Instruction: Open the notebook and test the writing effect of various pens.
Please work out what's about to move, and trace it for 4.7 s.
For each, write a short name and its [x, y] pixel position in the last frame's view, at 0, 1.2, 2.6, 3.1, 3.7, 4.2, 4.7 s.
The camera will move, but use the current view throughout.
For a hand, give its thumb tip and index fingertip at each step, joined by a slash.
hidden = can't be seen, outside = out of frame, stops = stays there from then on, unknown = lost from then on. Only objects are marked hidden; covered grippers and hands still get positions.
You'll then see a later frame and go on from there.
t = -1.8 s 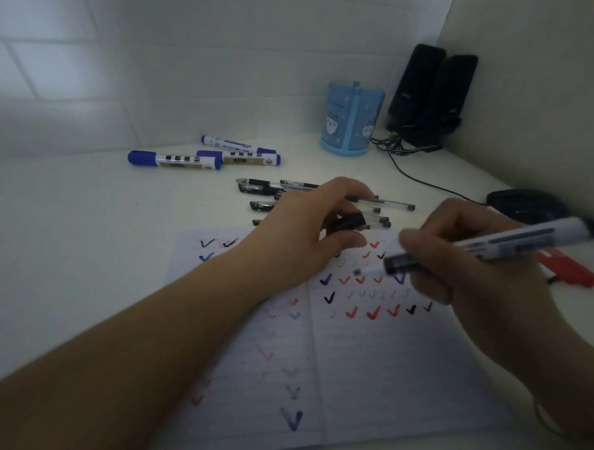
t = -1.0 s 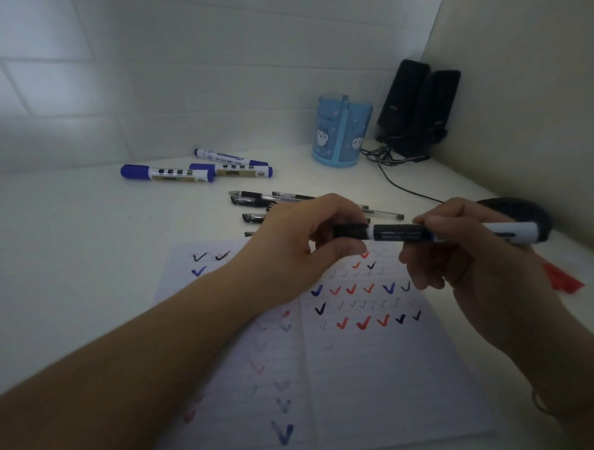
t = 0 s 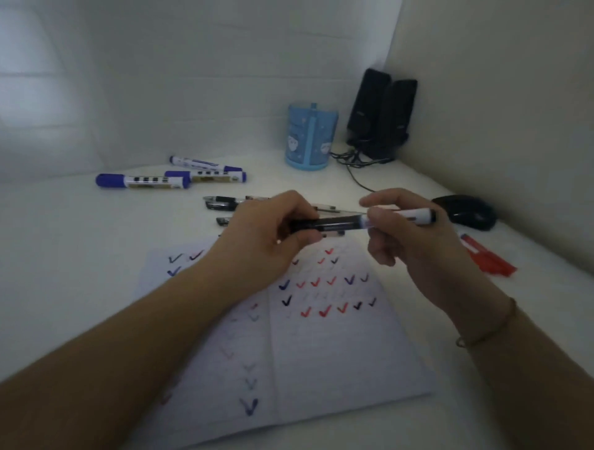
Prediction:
thick blue marker with gold label: [206, 176] hidden [195, 172] [299, 131] [336, 239] [320, 229] [341, 243]
left hand: [321, 233]/[321, 219] outside [293, 268]/[304, 234] [247, 280]/[276, 264] [308, 268]/[305, 245] [310, 242]/[312, 214] [332, 259]/[330, 260]
right hand: [372, 210]/[366, 211] outside [206, 169]/[211, 169] [299, 151]/[301, 170] [312, 253]/[302, 237] [329, 229]/[327, 228] [317, 238]/[335, 245]

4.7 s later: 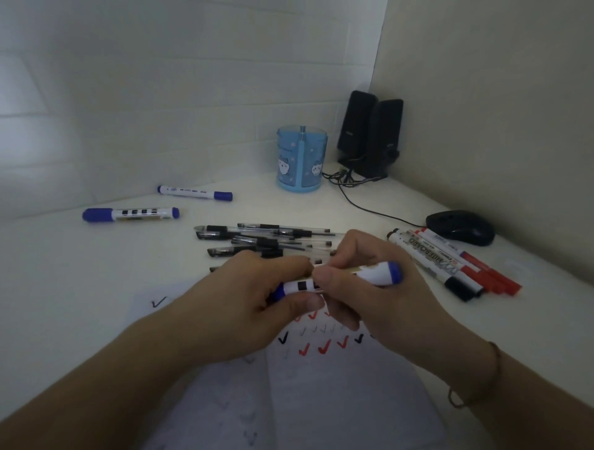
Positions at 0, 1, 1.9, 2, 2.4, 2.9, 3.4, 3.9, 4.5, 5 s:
thick blue marker with gold label: [336, 280] [344, 318] [363, 258] [364, 257] [343, 254] [366, 253] [348, 319] [378, 264] [346, 255] [338, 256]
left hand: [328, 296]/[326, 295] [287, 291]/[290, 287] [292, 279]/[293, 231] [294, 277]/[293, 233] [298, 274]/[304, 238] [296, 282]/[308, 232] [293, 283]/[310, 237] [299, 280]/[306, 255] [299, 269]/[310, 248] [288, 252]/[306, 248]
right hand: [310, 274]/[330, 279] [297, 327]/[319, 330] [362, 257]/[365, 257] [365, 251]/[368, 254] [341, 248]/[345, 249] [350, 251]/[362, 251] [331, 319]/[341, 318] [367, 252]/[375, 264] [338, 247]/[347, 249] [340, 249]/[334, 256]

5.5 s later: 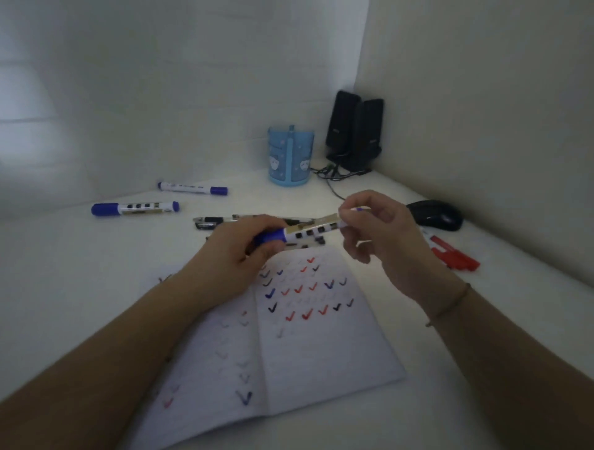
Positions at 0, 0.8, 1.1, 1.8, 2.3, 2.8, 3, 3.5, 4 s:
thick blue marker with gold label: [311, 228] outside hidden hidden hidden hidden hidden hidden hidden
slim blue whiteboard marker: [193, 188] [193, 188] [193, 188] [193, 188] [190, 186] [254, 199] [277, 214] [256, 225] [323, 222]
left hand: [281, 240]/[291, 222] outside outside [292, 270]/[279, 261] [260, 272]/[272, 246] [257, 242]/[247, 242] [265, 233]/[261, 237] [275, 241]/[292, 227] [258, 294]/[255, 268]
right hand: [331, 215]/[334, 218] outside outside [319, 232]/[322, 231] [212, 191]/[223, 181] [281, 193]/[282, 196] [324, 222]/[319, 220] [275, 272]/[281, 254] [345, 197]/[338, 207]

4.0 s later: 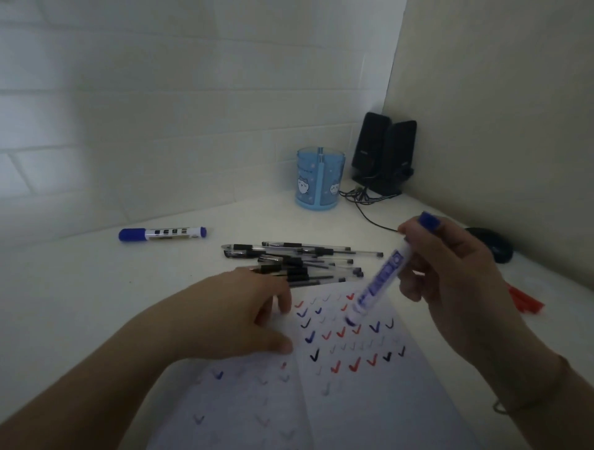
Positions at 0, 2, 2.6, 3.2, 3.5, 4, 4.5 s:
slim blue whiteboard marker: [390, 270] [382, 311] [387, 311] [389, 326] [389, 323] [408, 278] [384, 281]
left hand: [301, 341]/[295, 309] [357, 315]/[352, 327] [371, 330]/[369, 331] [332, 314]/[340, 289] [340, 319]/[347, 282] [333, 313]/[339, 281] [337, 314]/[336, 258]
right hand: [406, 236]/[396, 246] [337, 299]/[363, 319] [352, 300]/[372, 313] [342, 319]/[374, 330] [352, 322]/[377, 327] [380, 264]/[391, 280] [356, 278]/[367, 283]

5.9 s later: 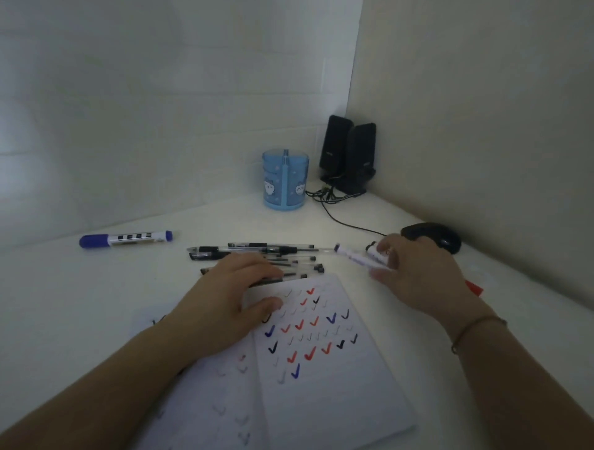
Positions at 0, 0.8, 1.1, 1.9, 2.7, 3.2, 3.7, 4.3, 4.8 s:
thick blue marker with gold label: [126, 238] [126, 238] [124, 236] [319, 307] [344, 322] [343, 294] [320, 291] [312, 289] [300, 293]
left hand: [282, 297]/[285, 271] [181, 240]/[179, 250] [154, 225]/[150, 231] [304, 321]/[304, 306] [291, 325]/[305, 299] [288, 310]/[297, 288] [285, 298]/[297, 277] [287, 294]/[300, 275] [280, 297]/[292, 276]
right hand: [369, 263]/[377, 246] [183, 229]/[184, 218] [171, 227]/[165, 227] [307, 317]/[327, 309] [311, 334]/[330, 334] [329, 295]/[340, 300] [332, 285]/[328, 283] [331, 279]/[318, 275] [322, 285]/[308, 278]

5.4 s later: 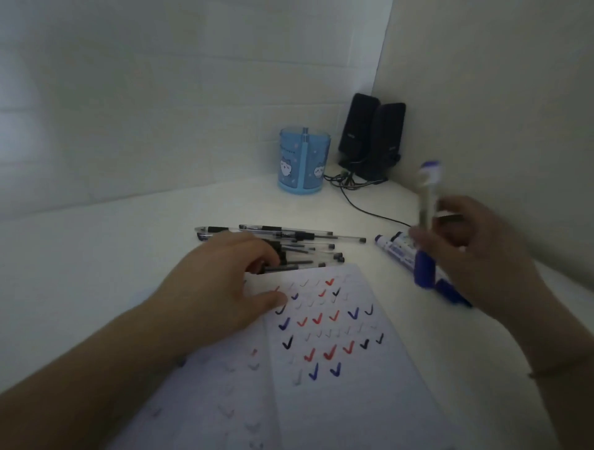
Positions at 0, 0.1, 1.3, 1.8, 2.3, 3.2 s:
thick blue marker with gold label: [427, 225] [407, 246] [382, 294] stops
clear gel pen with black grip: hidden hidden [275, 237] [376, 298] [421, 250] [428, 328]
left hand: [291, 294]/[283, 264] [278, 284]/[267, 256] [230, 239]/[237, 237] [327, 304]/[324, 308] [289, 277]/[312, 268] [321, 326]/[329, 311]
right hand: [412, 225]/[422, 214] [391, 257]/[411, 248] [372, 256]/[385, 256] [340, 285]/[352, 294] [400, 229]/[383, 249] [352, 325]/[383, 347]

